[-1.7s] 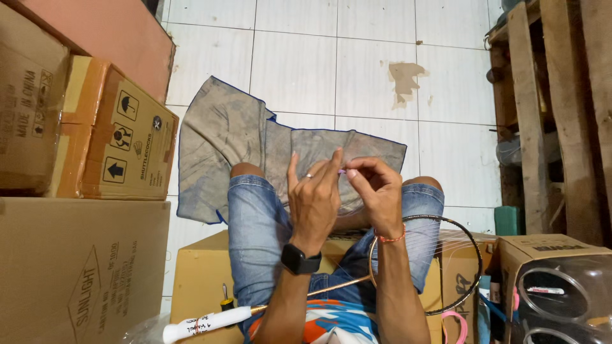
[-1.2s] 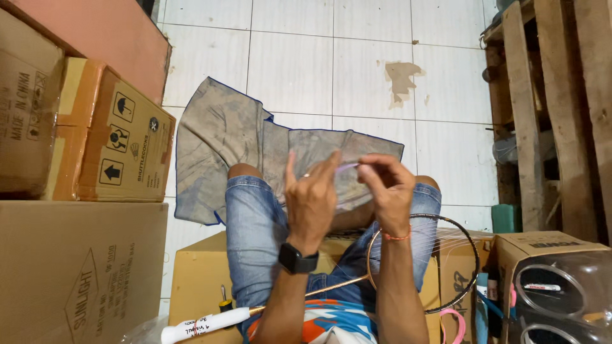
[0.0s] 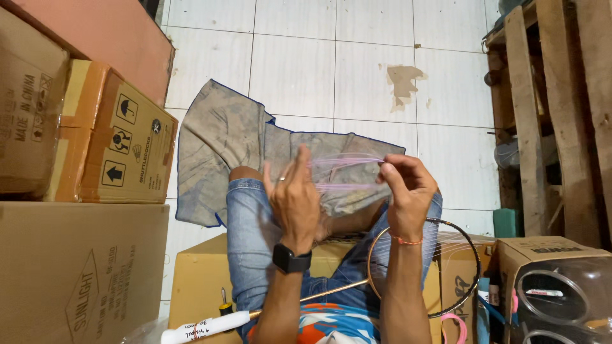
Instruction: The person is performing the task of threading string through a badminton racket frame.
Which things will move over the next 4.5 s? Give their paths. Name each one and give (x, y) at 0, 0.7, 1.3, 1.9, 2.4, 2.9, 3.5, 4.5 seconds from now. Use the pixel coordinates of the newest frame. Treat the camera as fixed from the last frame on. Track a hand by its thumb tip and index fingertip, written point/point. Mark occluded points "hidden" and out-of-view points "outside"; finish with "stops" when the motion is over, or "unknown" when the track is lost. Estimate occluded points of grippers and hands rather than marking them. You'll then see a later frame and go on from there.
left hand: (305, 170)/(303, 147) (347, 180)/(341, 142) (350, 178)/(355, 154) (335, 176)/(341, 154) (349, 179)/(348, 143) (317, 169)/(294, 133) (328, 172)/(308, 134) (330, 176)/(334, 155)
right hand: (384, 166)/(386, 157) (349, 176)/(352, 166) (355, 172)/(360, 162) (358, 170)/(361, 161) (349, 174)/(354, 163) (375, 169)/(376, 160) (362, 172)/(364, 161) (364, 169)/(366, 161)

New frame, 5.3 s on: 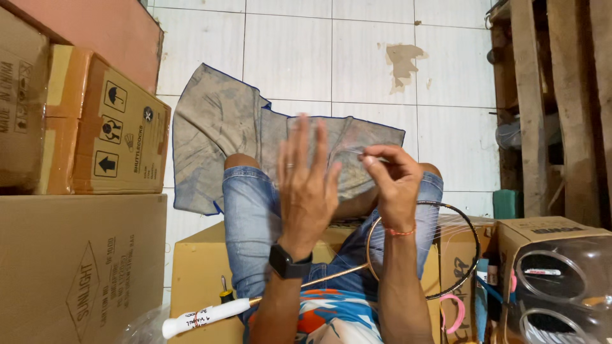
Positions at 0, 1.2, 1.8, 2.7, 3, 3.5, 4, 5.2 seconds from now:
black and copper badminton racket: (368, 265) (368, 265) (368, 265) (368, 265) (368, 265) (368, 265) (368, 265) (348, 195)
thin pink racket string: (352, 151) (349, 152) (338, 153) (294, 134) (329, 161) (354, 160) (386, 160) (435, 74)
left hand: (338, 163)/(322, 119) (320, 157)/(327, 160) (304, 155)/(306, 144) (275, 149)/(284, 156) (320, 153)/(324, 161) (347, 158)/(344, 166) (362, 152)/(362, 159) (332, 173)/(332, 186)
right hand: (364, 158)/(367, 149) (376, 156)/(377, 150) (375, 157)/(377, 150) (395, 144)/(397, 139) (342, 162)/(331, 159) (361, 158)/(368, 138) (421, 176)/(406, 175) (493, 75)/(501, 83)

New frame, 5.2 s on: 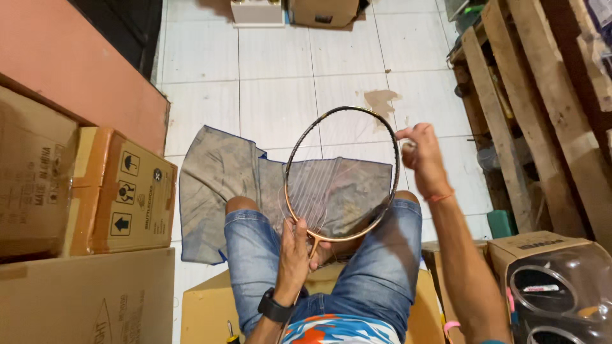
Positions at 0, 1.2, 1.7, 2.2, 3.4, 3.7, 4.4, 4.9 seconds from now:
black and copper badminton racket: (317, 239) (351, 193) (331, 203) (311, 203) (269, 208) (268, 213) (287, 259) (285, 269)
thin pink racket string: (368, 134) (236, 150) (316, 173) (333, 132) (286, 184) (291, 219) (326, 121) (316, 132)
left hand: (303, 222)/(307, 232) (102, 127)/(94, 148) (279, 178)/(296, 188) (319, 204)/(323, 209) (286, 209)/(280, 227) (288, 215)/(286, 230) (295, 264)/(308, 254) (294, 273)/(307, 263)
right hand: (408, 130)/(417, 134) (442, 112)/(441, 131) (427, 108)/(425, 128) (409, 82)/(402, 97) (299, 204)/(300, 225) (303, 229)/(293, 233) (343, 84)/(343, 82) (327, 90)/(328, 87)

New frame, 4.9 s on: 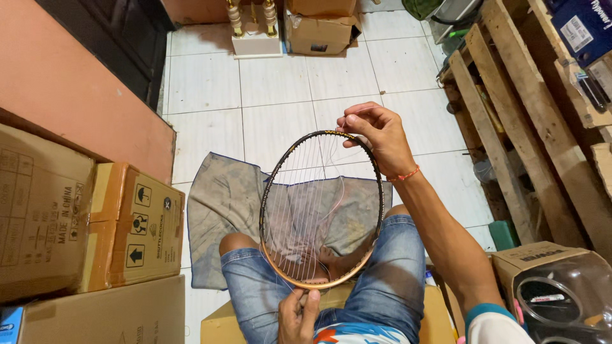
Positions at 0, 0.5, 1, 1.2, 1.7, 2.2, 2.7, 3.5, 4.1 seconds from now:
black and copper badminton racket: (307, 289) (308, 289) (297, 257) (309, 231) (316, 246) stops
thin pink racket string: (337, 158) (335, 157) (326, 186) (316, 186) (323, 196) (323, 200) stops
left hand: (314, 292)/(326, 282) (315, 294)/(326, 284) (304, 261)/(303, 279) (316, 235)/(316, 253) (326, 250)/(337, 253) (328, 252)/(335, 262) (329, 251)/(339, 254) stops
right hand: (348, 119)/(348, 116) (344, 128)/(343, 127) (337, 184)/(338, 183) (333, 206)/(332, 204) (329, 229)/(328, 226) (331, 230)/(330, 226) stops

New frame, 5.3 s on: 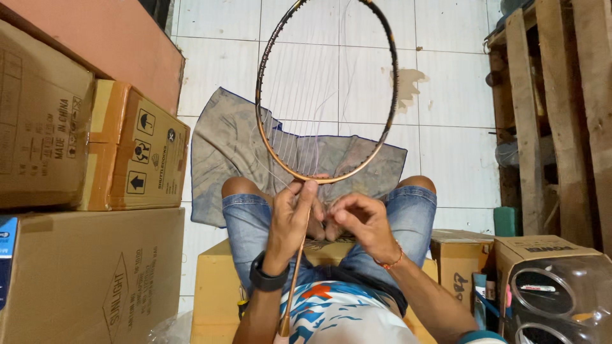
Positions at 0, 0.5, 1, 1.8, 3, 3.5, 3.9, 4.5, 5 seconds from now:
black and copper badminton racket: (311, 181) (320, 192) (322, 194) (317, 216) (301, 279) (302, 279) (303, 279) (294, 268) (298, 272)
thin pink racket string: (318, 153) (333, 156) (332, 155) (336, 177) (352, 169) (352, 169) (350, 168) (342, 161) (348, 163)
left hand: (314, 176)/(326, 196) (323, 187)/(325, 229) (321, 192)/(329, 228) (327, 221)/(327, 209) (310, 279)/(317, 270) (311, 279)/(318, 270) (311, 279)/(319, 270) (301, 269)/(313, 264) (304, 273)/(316, 268)
right hand: (335, 213)/(333, 212) (337, 216)/(334, 214) (334, 210)/(330, 209) (336, 216)/(333, 214) (370, 135)/(367, 139) (372, 132)/(372, 139) (374, 137)/(370, 113) (436, 109)/(415, 112) (382, 100)/(382, 84)

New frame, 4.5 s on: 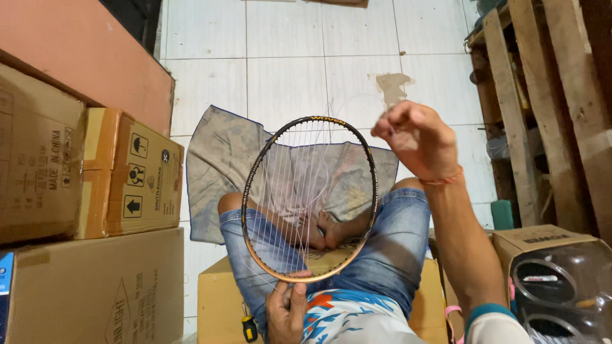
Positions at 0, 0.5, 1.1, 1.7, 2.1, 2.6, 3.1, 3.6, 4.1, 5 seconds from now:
black and copper badminton racket: (292, 281) (296, 285) (295, 286) (299, 280) (307, 218) (312, 207) stops
thin pink racket string: (327, 172) (334, 173) (332, 174) (337, 170) (327, 127) (322, 140) (318, 141) stops
left hand: (299, 281)/(311, 275) (302, 284)/(314, 278) (303, 285)/(313, 278) (305, 280)/(316, 271) (313, 216)/(321, 225) (326, 208)/(326, 220) (323, 210)/(326, 223) (324, 211)/(327, 220) (322, 212)/(326, 218) (325, 211)/(327, 225)
right hand: (412, 115)/(392, 119) (360, 110)/(359, 95) (356, 110)/(360, 101) (352, 130)/(357, 120) (361, 119)/(356, 117) (329, 188)/(328, 184) stops

